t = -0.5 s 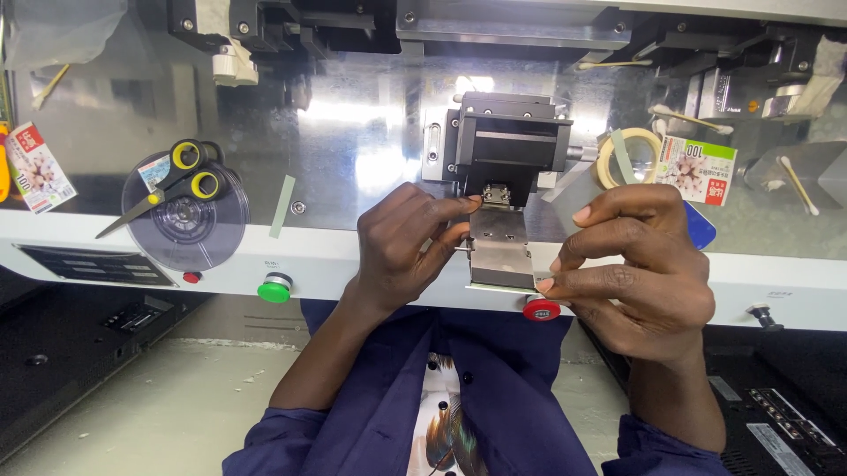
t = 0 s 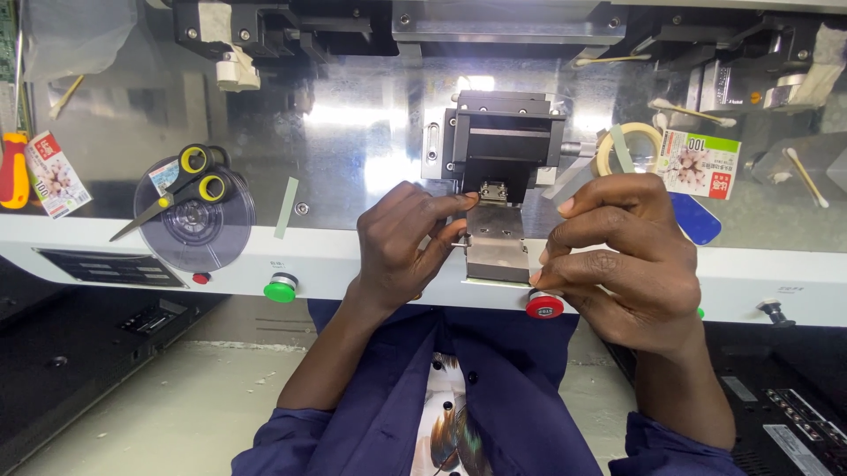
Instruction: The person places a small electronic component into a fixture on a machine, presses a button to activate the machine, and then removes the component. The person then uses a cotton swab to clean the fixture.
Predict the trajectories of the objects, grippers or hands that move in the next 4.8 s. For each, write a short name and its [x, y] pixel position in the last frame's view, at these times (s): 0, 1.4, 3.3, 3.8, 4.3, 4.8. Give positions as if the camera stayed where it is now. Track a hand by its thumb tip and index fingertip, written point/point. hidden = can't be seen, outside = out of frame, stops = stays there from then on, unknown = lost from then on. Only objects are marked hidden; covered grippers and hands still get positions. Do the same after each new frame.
small flat electronic film component: [498, 257] [489, 245] [489, 225] stops
cotton swab with wooden stick: [806, 177] [806, 177] [806, 177] [816, 176] [801, 188] outside
left hand: [468, 219]/[470, 202] [465, 222]/[468, 206] [413, 276]/[404, 240] [439, 361]/[441, 366] [430, 314]/[433, 303] [433, 299]/[430, 297]
right hand: [534, 286]/[542, 276] [510, 264]/[505, 257] outside [835, 197]/outside [812, 233]/[823, 222] outside

